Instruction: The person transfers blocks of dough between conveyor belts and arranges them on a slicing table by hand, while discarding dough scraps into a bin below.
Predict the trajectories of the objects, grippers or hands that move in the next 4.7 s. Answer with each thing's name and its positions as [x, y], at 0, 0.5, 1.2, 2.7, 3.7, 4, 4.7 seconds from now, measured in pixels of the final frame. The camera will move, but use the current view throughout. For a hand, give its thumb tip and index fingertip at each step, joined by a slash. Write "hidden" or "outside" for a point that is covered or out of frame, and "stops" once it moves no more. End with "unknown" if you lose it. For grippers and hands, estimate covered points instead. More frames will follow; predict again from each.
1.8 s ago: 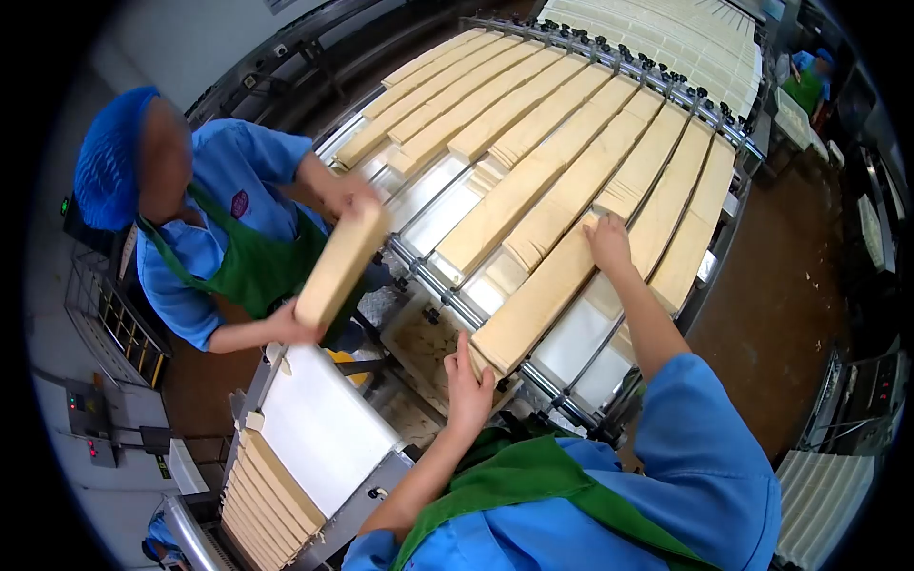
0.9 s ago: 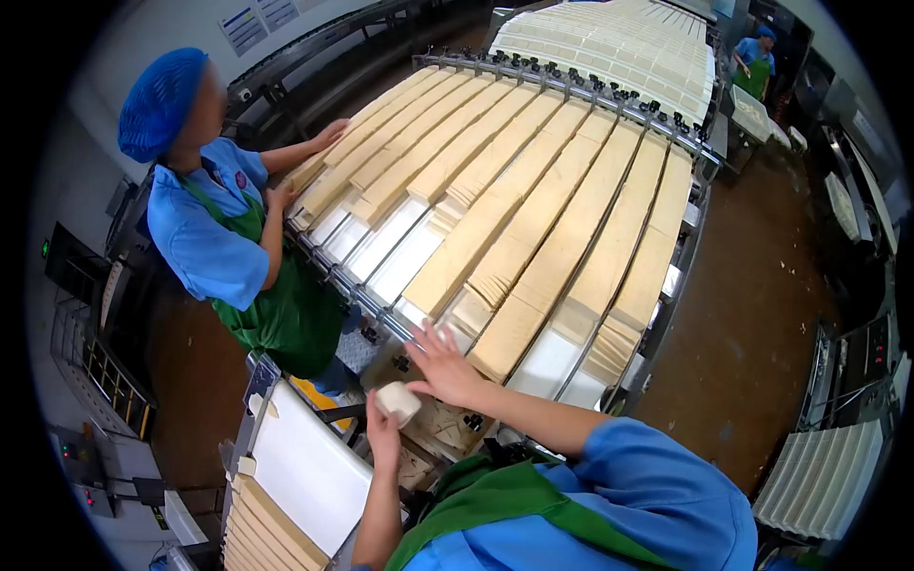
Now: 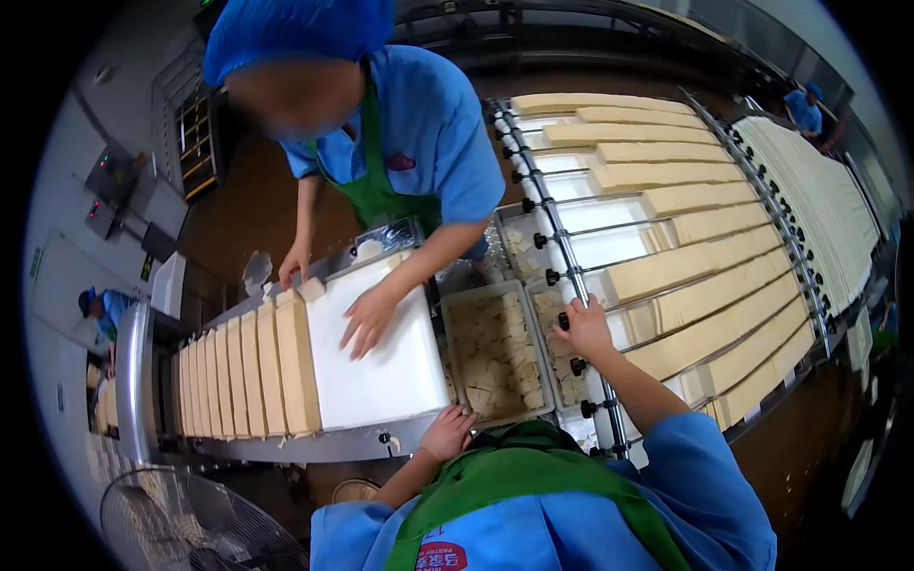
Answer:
long dough block: [271, 368] [271, 368] [271, 368] [267, 365] [317, 360] [324, 362] [517, 268]
left hand: [470, 434]/[475, 415] [471, 432]/[478, 415] [364, 414]/[362, 417] [306, 433]/[282, 432] [321, 423]/[302, 388] [338, 412]/[308, 386] [470, 316]/[442, 269]
right hand: [555, 328]/[571, 315] [556, 330]/[571, 315] [555, 330]/[570, 314] [363, 340]/[355, 314] [406, 305]/[408, 301] [394, 360]/[378, 314] [575, 278]/[588, 228]

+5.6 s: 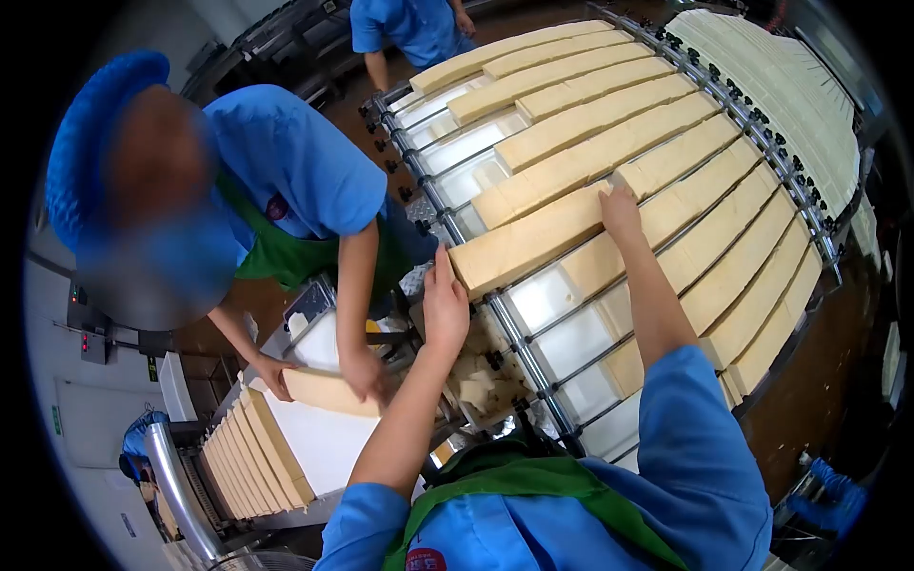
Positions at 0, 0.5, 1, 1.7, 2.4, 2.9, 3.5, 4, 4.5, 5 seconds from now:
long dough block: [531, 238] [554, 230] [567, 223] stops
long dough block: hidden [278, 446] [278, 446] [278, 446] [278, 446] [278, 445] [272, 441] [309, 436] [347, 453] [559, 508]
small dough scrap: hidden [485, 269] [443, 295] hidden hidden hidden hidden hidden hidden hidden
small dough scrap: hidden hidden hidden [263, 378] [263, 378] [263, 378] [263, 378] [329, 375] hidden hidden
left hand: [455, 283]/[443, 247] [476, 277]/[472, 238] [439, 305]/[420, 272] [390, 454]/[373, 454] [342, 483]/[338, 479] [327, 480]/[306, 486] [325, 484]/[302, 484] [336, 480]/[303, 467] [359, 483]/[319, 458] [482, 512]/[467, 478]
right hand: [593, 196]/[612, 197] [606, 191]/[637, 175] [483, 271]/[501, 237] [461, 350]/[460, 334] [469, 341]/[470, 334] [329, 406]/[314, 396] [270, 396]/[257, 377] [330, 357]/[320, 331] [404, 426]/[384, 384] [641, 411]/[664, 382]

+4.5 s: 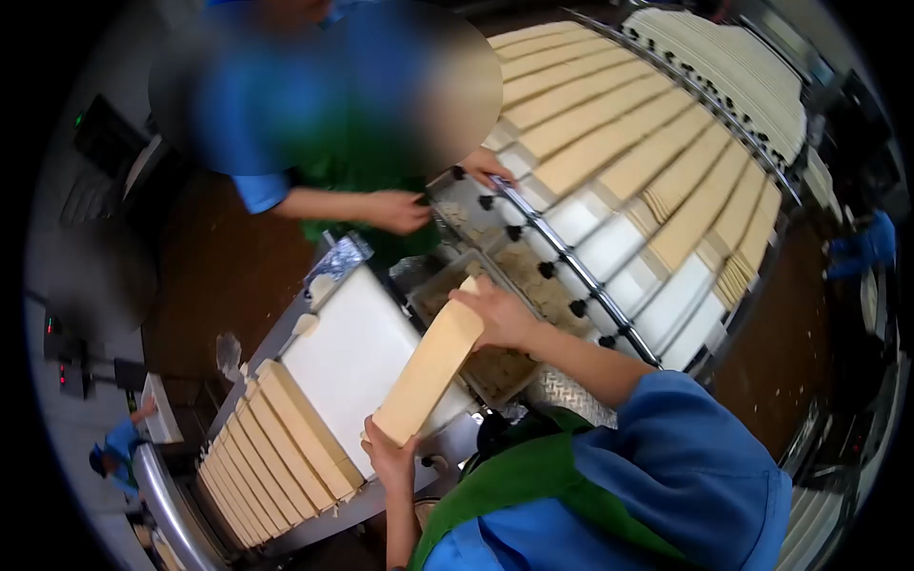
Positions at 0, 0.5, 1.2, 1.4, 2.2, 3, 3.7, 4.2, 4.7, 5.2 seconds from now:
long dough block: [428, 371] [647, 350] [689, 297] [671, 299] [704, 273] stops
long dough block: hidden hidden hidden hidden [311, 430] [311, 430] [309, 433] [302, 418] [302, 414] [364, 408]
small dough scrap: hidden [577, 398] [647, 341] [629, 347] [376, 449] [439, 366] hidden hidden hidden hidden
left hand: [419, 438]/[369, 417] [583, 402]/[566, 361] [638, 347]/[635, 305] [620, 355]/[618, 319] [414, 435]/[398, 426] [457, 370]/[440, 358] [373, 477]/[351, 488] [368, 461]/[338, 469] [371, 460]/[335, 463] [385, 453]/[344, 438]
right hand: [475, 344]/[456, 294] [677, 292]/[686, 271] [708, 244]/[730, 232] [703, 243]/[726, 233] [555, 283]/[558, 258] [552, 282]/[556, 257] [531, 276]/[532, 253] [321, 387]/[302, 364] [291, 367]/[278, 352] [415, 382]/[394, 327]

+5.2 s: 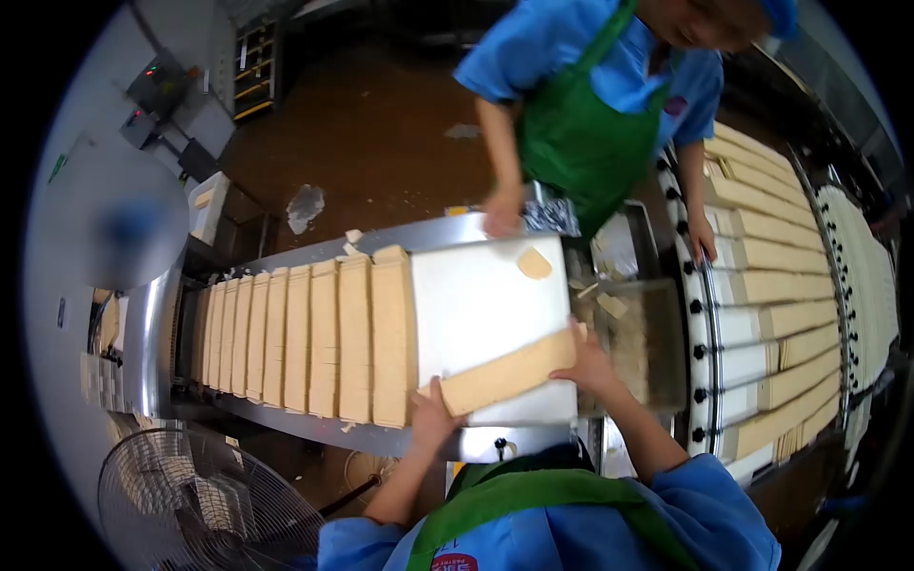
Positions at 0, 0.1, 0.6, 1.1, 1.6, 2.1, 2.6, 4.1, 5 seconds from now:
long dough block: [507, 371] [518, 375] [706, 448] [745, 500] [770, 480] [777, 469] [791, 456] stops
small dough scrap: hidden hidden hidden hidden [713, 500] [722, 493] [670, 399] [511, 405] hidden
left hand: [463, 415]/[432, 377] [466, 416]/[440, 377] [603, 468]/[608, 424] [689, 518]/[704, 486] [714, 502]/[729, 471] [717, 494]/[733, 463] [670, 415]/[672, 385] [589, 452]/[588, 447] [587, 394]/[570, 376]
right hand: [554, 374]/[575, 316] [561, 389]/[579, 330] [708, 450]/[742, 409] [760, 455]/[764, 459] [785, 443]/[784, 446] [794, 437]/[806, 436] [720, 410]/[739, 379] [707, 395]/[707, 392] [706, 394]/[704, 391]

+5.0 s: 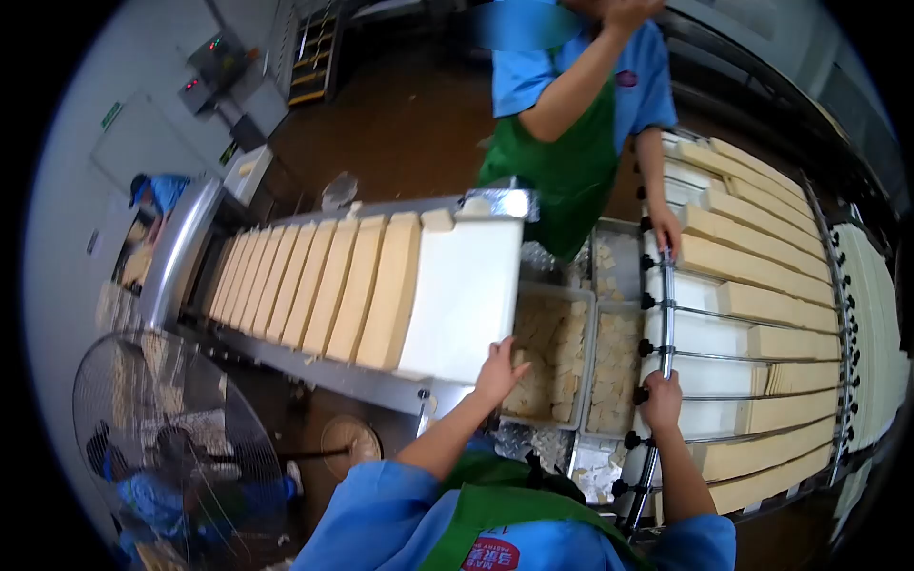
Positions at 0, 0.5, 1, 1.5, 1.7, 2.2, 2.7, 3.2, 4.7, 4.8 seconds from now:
long dough block: [390, 290] [393, 289] [396, 285] [432, 288] [446, 305] [591, 337] [697, 371] [731, 375] [754, 373] [754, 373]
long dough block: hidden hidden hidden hidden hidden hidden [418, 287] [418, 287] [353, 262] [356, 263]
left hand: [517, 365]/[503, 342] [396, 372]/[365, 355] [400, 362]/[369, 342] [406, 364]/[381, 327] [416, 358]/[386, 324] [511, 370]/[499, 314] [653, 368]/[656, 339] [676, 375]/[685, 341] [387, 345]/[360, 333] [389, 346]/[360, 334]
right hand: [651, 395]/[648, 390] [502, 312]/[501, 271] [406, 237]/[406, 216] [467, 247]/[480, 225] [495, 310]/[507, 254] [630, 363]/[664, 311] [740, 358]/[743, 372] [768, 369]/[777, 376] [401, 251]/[402, 224] [392, 241]/[391, 217]

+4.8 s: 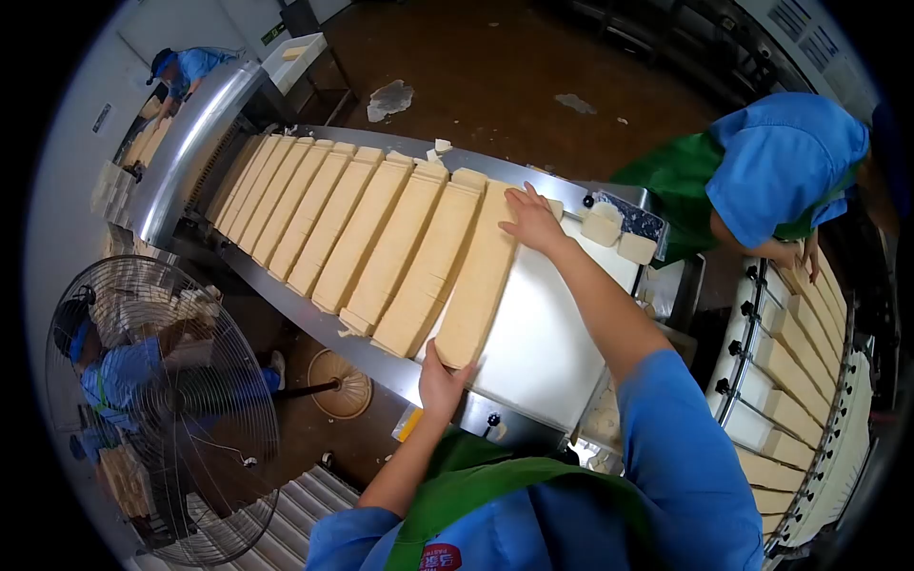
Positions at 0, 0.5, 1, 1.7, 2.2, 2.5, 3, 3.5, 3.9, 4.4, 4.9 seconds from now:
long dough block: [478, 274] [538, 306] [617, 376] [756, 437] [769, 441] stops
long dough block: hidden hidden hidden hidden [452, 284] [452, 284] [450, 278] [456, 269] [458, 268] [530, 323] [570, 361]
small dough scrap: hidden hidden hidden hidden [675, 400] [495, 377] stops
left hand: [473, 364]/[436, 338] [470, 376]/[457, 326] [518, 381]/[515, 329] [733, 417]/[755, 404] [686, 426]/[704, 398] [579, 444]/[585, 435] [429, 353]/[385, 335] [437, 359]/[397, 328] [442, 359]/[407, 321] [447, 375]/[433, 323] [494, 389]/[486, 338]
right hand: [503, 227]/[507, 193] [578, 271]/[602, 249] [618, 390]/[662, 350] [759, 430]/[775, 437] [699, 446]/[724, 428] [692, 442]/[705, 428] [691, 431]/[703, 418] [539, 289]/[545, 250] [476, 218]/[484, 185] [624, 289]/[637, 273] [608, 385]/[643, 339]

